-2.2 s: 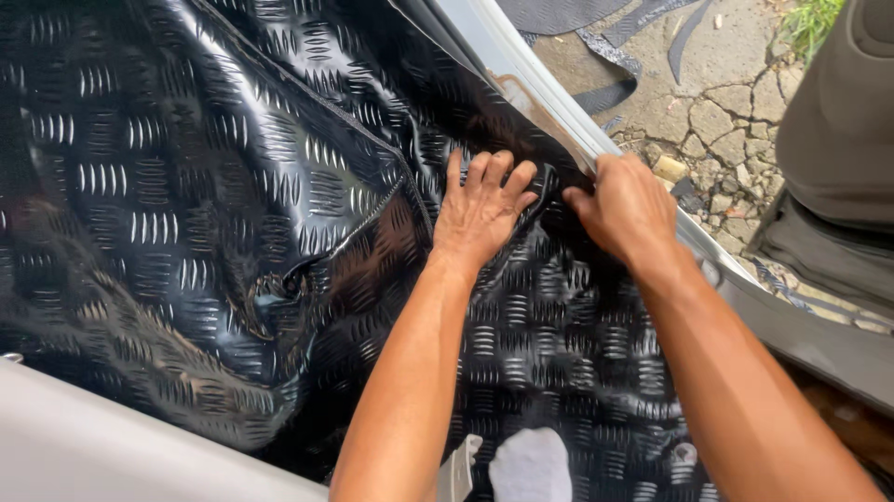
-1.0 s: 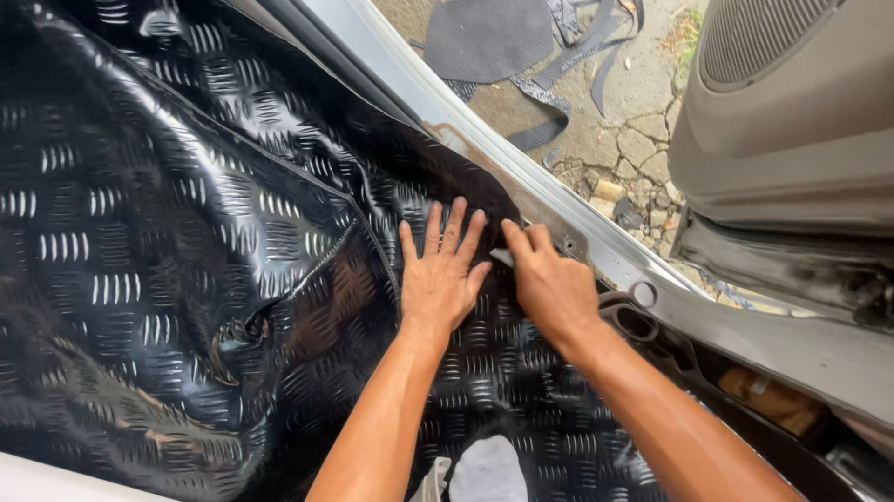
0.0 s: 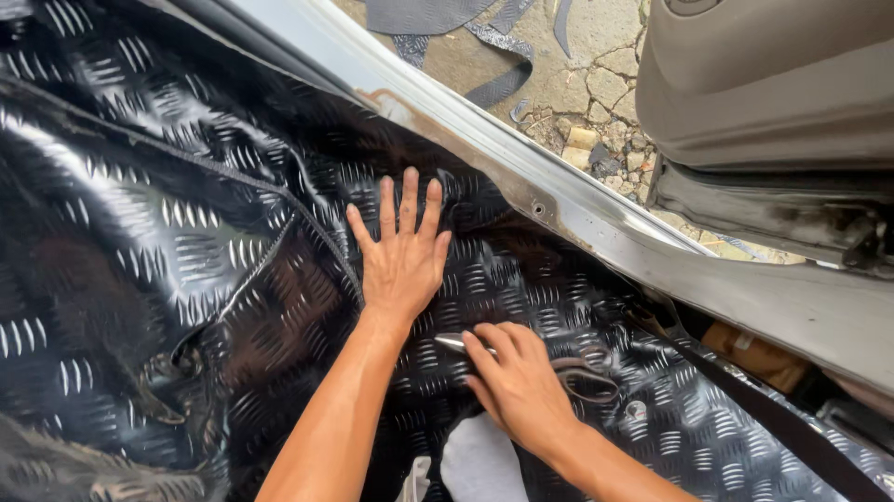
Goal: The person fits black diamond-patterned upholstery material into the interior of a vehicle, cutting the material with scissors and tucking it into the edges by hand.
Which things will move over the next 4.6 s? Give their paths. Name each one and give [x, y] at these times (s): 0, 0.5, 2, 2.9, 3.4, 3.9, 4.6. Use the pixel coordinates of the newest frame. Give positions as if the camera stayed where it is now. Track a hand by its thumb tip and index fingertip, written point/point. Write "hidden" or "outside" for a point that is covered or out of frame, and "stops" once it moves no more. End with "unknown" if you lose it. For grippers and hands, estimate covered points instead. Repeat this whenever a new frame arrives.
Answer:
large metal scissors: [528, 363] [570, 369] [590, 338] [657, 387] [656, 407] [657, 399] [639, 370]
black diamond-patterned upholstery sheet: [286, 300] [321, 307] [234, 348] [246, 335] [253, 329] [256, 312] [256, 308]
left hand: [449, 233]/[436, 181] [555, 284]/[566, 275] [493, 268]/[504, 262] [558, 299]/[560, 301] [540, 300]/[558, 305] [565, 285]/[567, 282] [563, 285]/[565, 281]
right hand: [471, 378]/[468, 335] [596, 412]/[590, 366] [617, 427]/[614, 356] [680, 468]/[716, 415] [661, 491]/[710, 436] [672, 477]/[713, 421] [654, 447]/[680, 391]

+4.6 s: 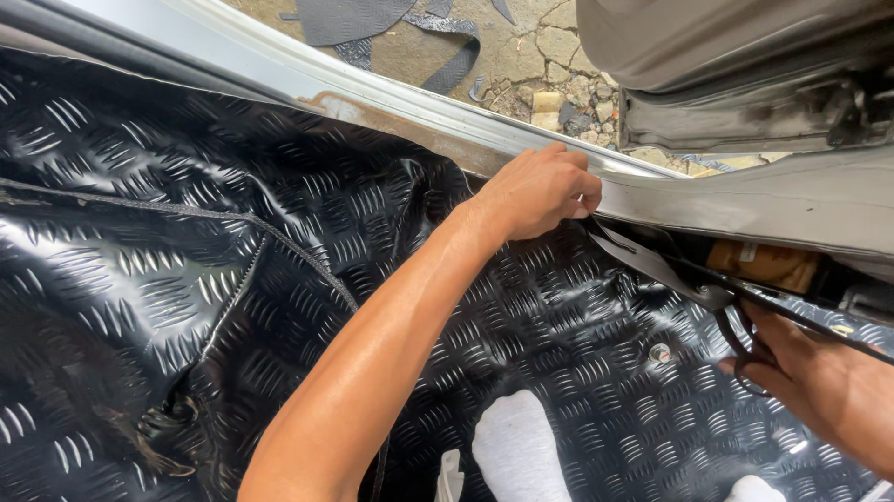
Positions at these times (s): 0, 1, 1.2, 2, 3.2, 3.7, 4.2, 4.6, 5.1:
large metal scissors: [698, 293] [654, 260] [661, 266] [624, 269] [574, 252] [572, 255] [616, 249] [616, 248] [616, 234]
black diamond-patterned upholstery sheet: [272, 307] [264, 315] [270, 316] [254, 329] [260, 343] [240, 308] [262, 286] [290, 298] [297, 288]
left hand: [584, 215]/[586, 210] [573, 216]/[571, 214] [572, 222]/[574, 205] [502, 205]/[504, 205] [482, 228]/[474, 201] [403, 246]/[415, 219] [393, 189]/[397, 176] [443, 164]/[432, 147] [447, 163]/[476, 129]
right hand: [732, 372]/[754, 305] [701, 340]/[709, 278] [712, 338]/[710, 276] [661, 338]/[671, 269] [613, 315]/[608, 248] [623, 317]/[609, 241] [654, 320]/[661, 246] [656, 316]/[664, 249] [635, 304]/[657, 243]

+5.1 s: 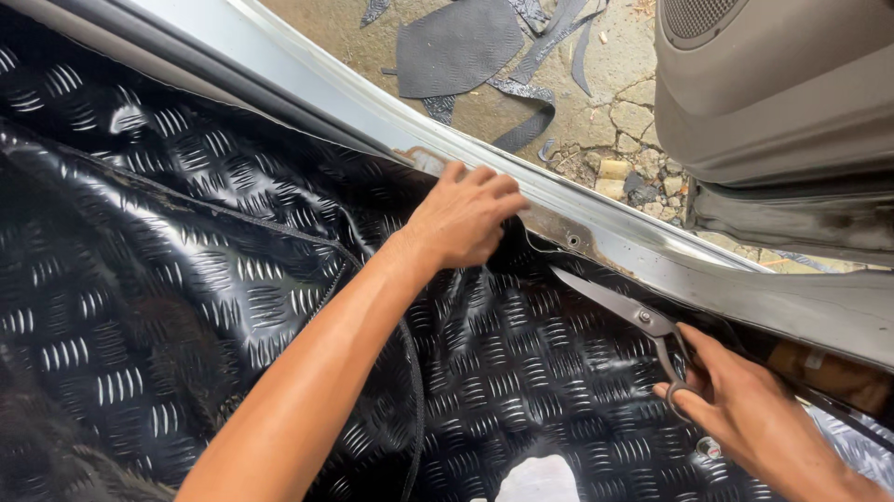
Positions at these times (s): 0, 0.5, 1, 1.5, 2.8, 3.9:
large metal scissors: [644, 318] [637, 307] [636, 301] [625, 300] [563, 250] [553, 242]
long black upholstery strip: hidden hidden hidden hidden [576, 236] [558, 219]
left hand: [490, 232]/[521, 205] [533, 246]/[529, 228] [543, 233]/[537, 221] [538, 237]/[536, 235] [533, 222]/[544, 214] [475, 174]/[467, 185]
right hand: [659, 393]/[683, 332] [657, 384]/[678, 324] [662, 376]/[675, 314] [652, 372]/[674, 307] [582, 322]/[597, 249] [568, 311]/[576, 236]

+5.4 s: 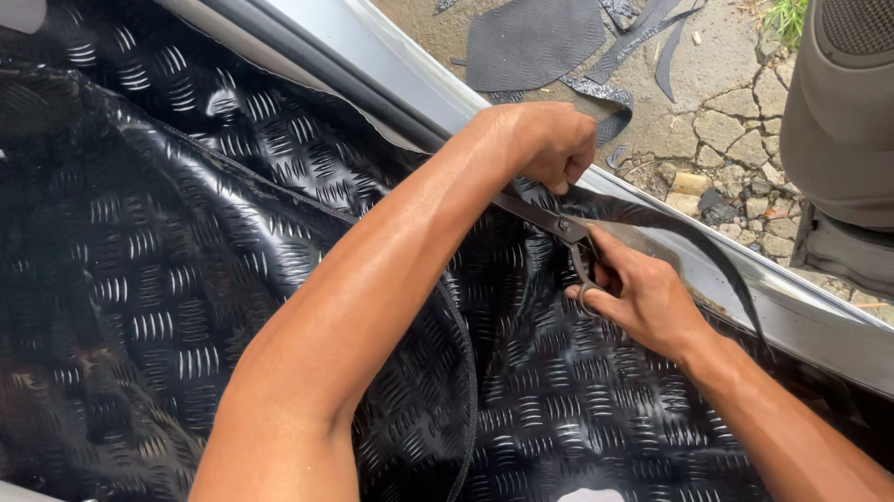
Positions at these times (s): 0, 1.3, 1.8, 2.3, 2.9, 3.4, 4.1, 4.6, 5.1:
large metal scissors: [562, 226] [533, 208] [539, 199] [632, 293] [715, 481] hidden hidden [705, 438] [705, 438]
black diamond-patterned upholstery sheet: [384, 307] [393, 320] [394, 316] [394, 316] [396, 332] [401, 316] stops
long black upholstery strip: [643, 213] [619, 164] [661, 76] [646, 76] [622, 75] stops
left hand: [553, 194]/[561, 181] [578, 165]/[577, 158] [593, 98]/[596, 90] unknown
right hand: [575, 299]/[590, 227] [547, 277]/[554, 213] [549, 267]/[558, 212] [632, 374]/[660, 308] outside/[699, 470] [556, 270]/[572, 233] [539, 268]/[564, 224] [550, 249]/[569, 233] [556, 245]/[561, 232]

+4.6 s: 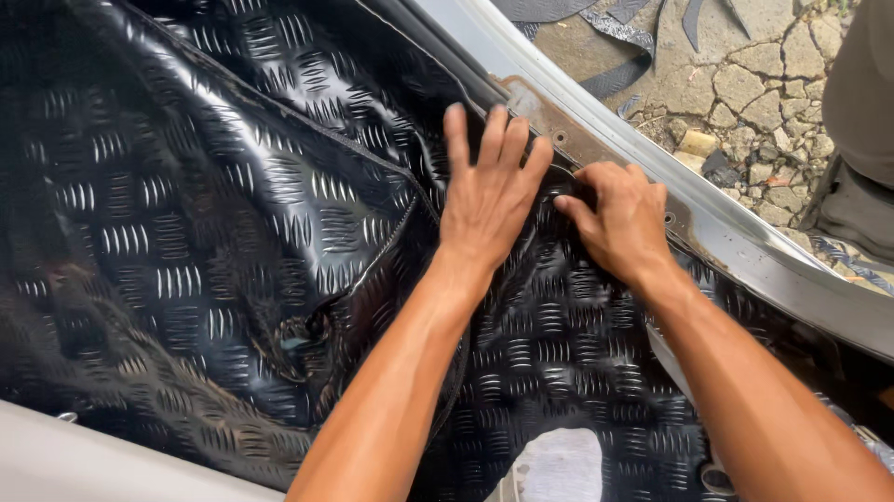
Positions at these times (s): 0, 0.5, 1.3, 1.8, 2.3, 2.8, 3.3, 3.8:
large metal scissors: [687, 395] [687, 395] [687, 395] [687, 395] [687, 395] [682, 395] [660, 304] [658, 308]
black diamond-patterned upholstery sheet: [391, 272] [394, 269] [410, 263] [394, 281] [385, 281] [380, 273] [380, 284] [379, 292]
left hand: [530, 175]/[537, 148] [529, 233]/[540, 180] [566, 245]/[548, 174] [561, 218]/[543, 159] [535, 216]/[544, 180] [534, 209]/[544, 171] [537, 203]/[543, 156] [534, 200]/[535, 154]
right hand: [556, 203]/[577, 186] [565, 199]/[573, 185] [584, 199]/[597, 197] [578, 212]/[588, 185] [576, 222]/[565, 187] [645, 358]/[659, 319] [559, 253]/[557, 209] [560, 254]/[561, 208]

